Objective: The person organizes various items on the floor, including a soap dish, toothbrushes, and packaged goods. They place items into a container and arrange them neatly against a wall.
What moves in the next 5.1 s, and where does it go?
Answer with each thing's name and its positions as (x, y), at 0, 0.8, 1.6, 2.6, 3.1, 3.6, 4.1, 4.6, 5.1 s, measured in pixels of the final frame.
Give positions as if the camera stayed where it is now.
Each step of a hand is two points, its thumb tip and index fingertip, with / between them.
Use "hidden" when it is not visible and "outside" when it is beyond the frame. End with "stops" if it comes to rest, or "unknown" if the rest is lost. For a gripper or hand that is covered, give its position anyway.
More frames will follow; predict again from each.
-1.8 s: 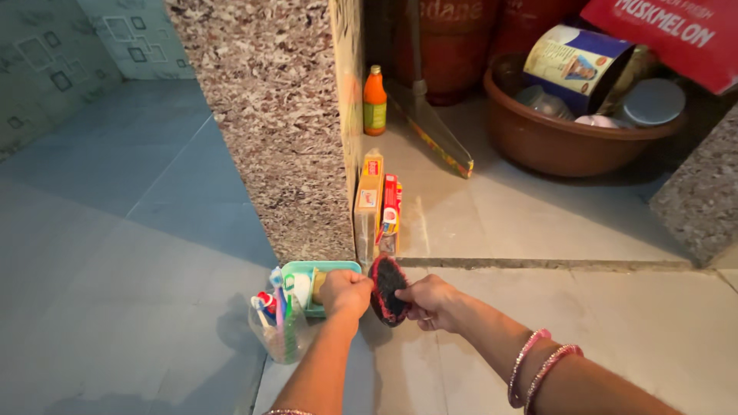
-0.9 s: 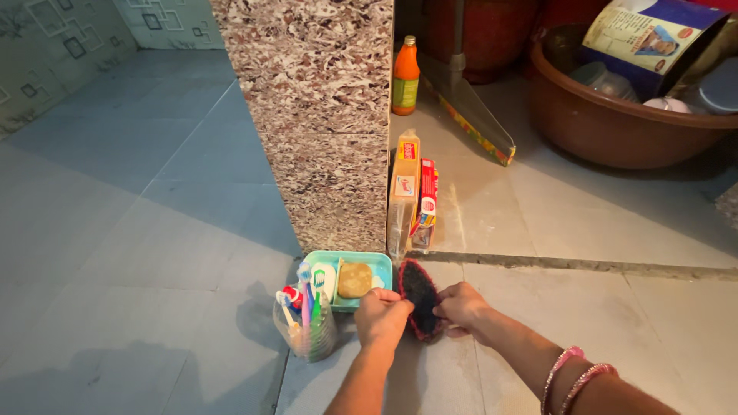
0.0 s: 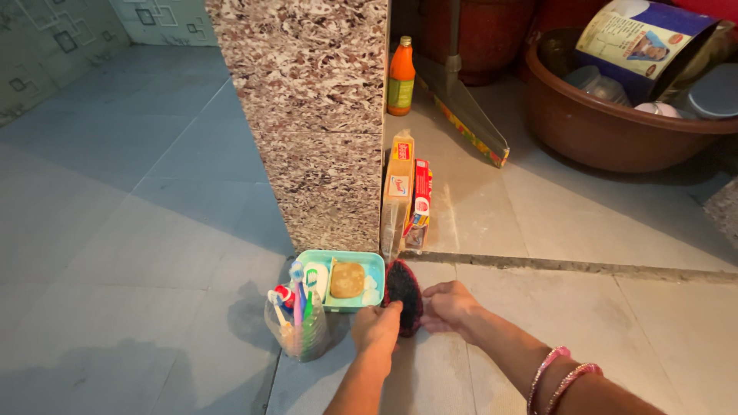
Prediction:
black and red scrub brush: (402, 296) (417, 288) (411, 333) stops
clear plastic holder with toothbrushes: (299, 319) (299, 319) (300, 313) (322, 328) (435, 269) (451, 254) stops
left hand: (398, 303)/(389, 318) (400, 283)/(401, 310) (354, 348)/(342, 344) (328, 324)/(301, 299) (409, 283)/(410, 259) (414, 280)/(415, 252) (431, 293)/(425, 257) (449, 307)/(440, 271) (438, 320)/(425, 289)
right hand: (429, 308)/(425, 293) (428, 307)/(419, 294) (379, 319)/(365, 310) (338, 330)/(344, 309) (445, 278)/(451, 262) (461, 256)/(468, 252) (458, 272)/(462, 265) (457, 272)/(455, 252) (464, 273)/(458, 249)

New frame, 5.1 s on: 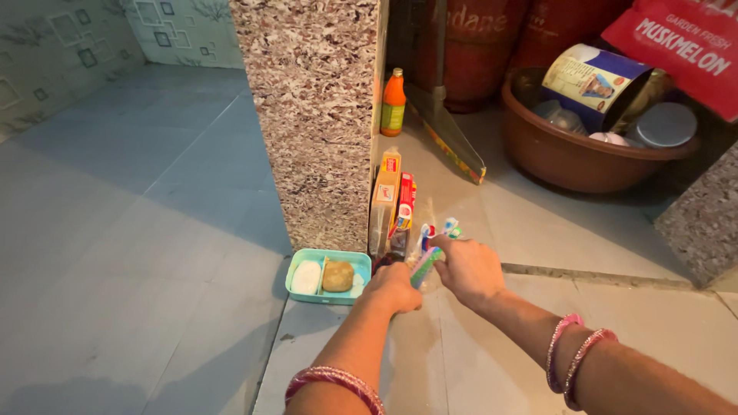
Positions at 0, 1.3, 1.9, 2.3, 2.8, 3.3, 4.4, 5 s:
left hand: (416, 306)/(406, 281) (334, 307)/(286, 259) (335, 302)/(284, 253) (337, 307)/(291, 252) (329, 301)/(293, 250) (335, 304)/(299, 252) (351, 303)/(296, 252) (383, 299)/(339, 226)
right hand: (437, 264)/(432, 245) (370, 314)/(380, 289) (369, 317)/(380, 307) (370, 321)/(381, 313) (371, 317)/(377, 302) (387, 319)/(383, 305) (390, 318)/(385, 282) (402, 317)/(398, 305)

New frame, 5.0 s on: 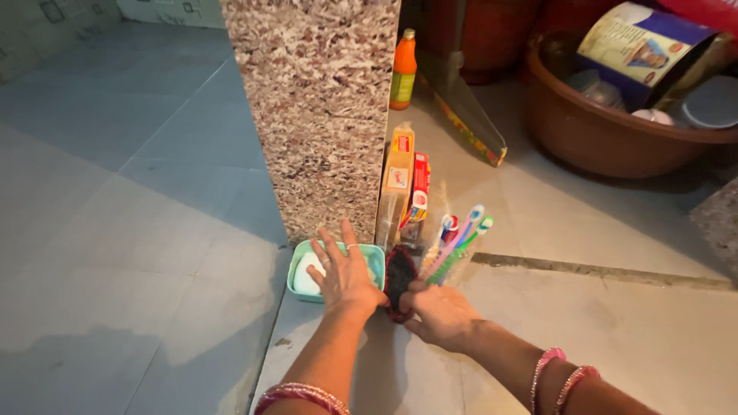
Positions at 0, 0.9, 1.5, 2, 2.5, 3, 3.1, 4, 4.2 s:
left hand: (389, 305)/(339, 219) (448, 257)/(418, 234) (426, 292)/(407, 249) (396, 321)/(392, 255) (391, 320)/(391, 257) (393, 327)/(387, 260) (395, 329)/(389, 258) (382, 371)/(368, 280) (383, 382)/(357, 280)
right hand: (411, 326)/(406, 311) (444, 276)/(465, 255) (437, 312)/(455, 311) (409, 324)/(418, 308) (405, 324)/(412, 311) (423, 325)/(421, 312) (434, 324)/(431, 314) (466, 305)/(458, 289) (446, 298)/(439, 288)

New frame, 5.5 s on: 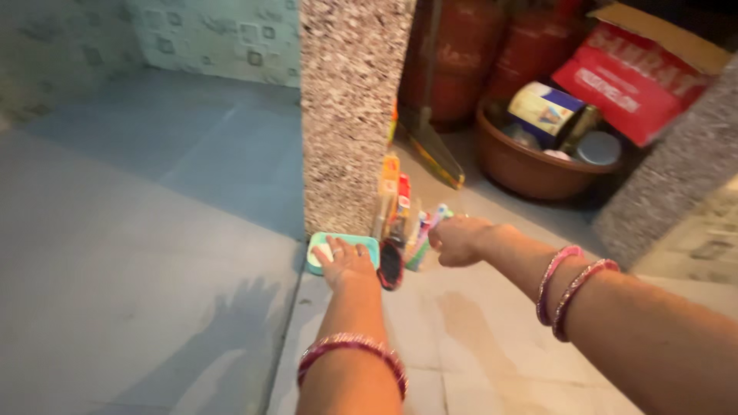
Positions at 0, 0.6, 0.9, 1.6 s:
left hand: (369, 274)/(358, 241) (483, 304)/(457, 257) (469, 310)/(437, 265) (475, 332)/(467, 275)
right hand: (450, 260)/(436, 249) (524, 286)/(498, 256) (473, 315)/(456, 268) (509, 331)/(504, 286)

